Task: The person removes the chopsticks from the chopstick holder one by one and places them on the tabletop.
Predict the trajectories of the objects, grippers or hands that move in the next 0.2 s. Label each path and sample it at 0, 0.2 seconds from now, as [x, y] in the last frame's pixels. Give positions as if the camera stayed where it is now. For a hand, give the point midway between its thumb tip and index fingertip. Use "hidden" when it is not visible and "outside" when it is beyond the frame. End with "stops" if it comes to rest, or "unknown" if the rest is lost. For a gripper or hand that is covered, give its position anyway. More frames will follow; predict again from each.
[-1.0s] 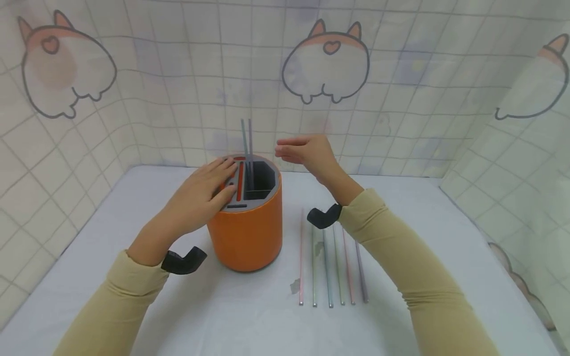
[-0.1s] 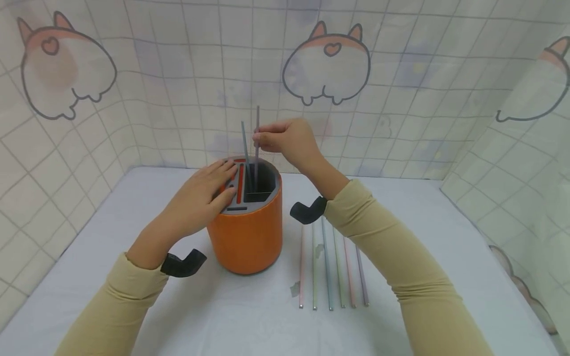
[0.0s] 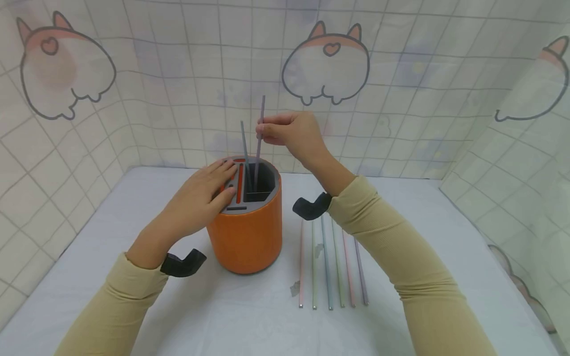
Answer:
purple chopstick: [259, 147] [266, 135]
right hand: [258, 129] [268, 111]

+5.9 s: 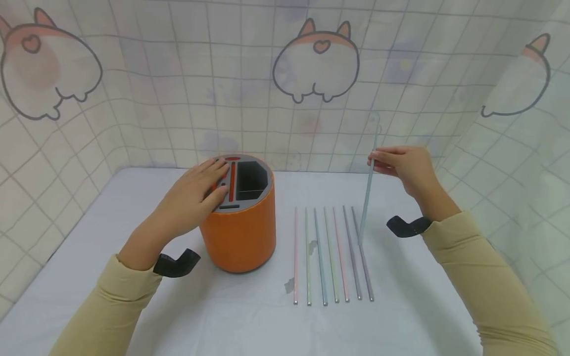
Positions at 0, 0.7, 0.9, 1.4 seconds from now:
light blue chopstick: hidden [375, 237] [375, 243] [372, 250]

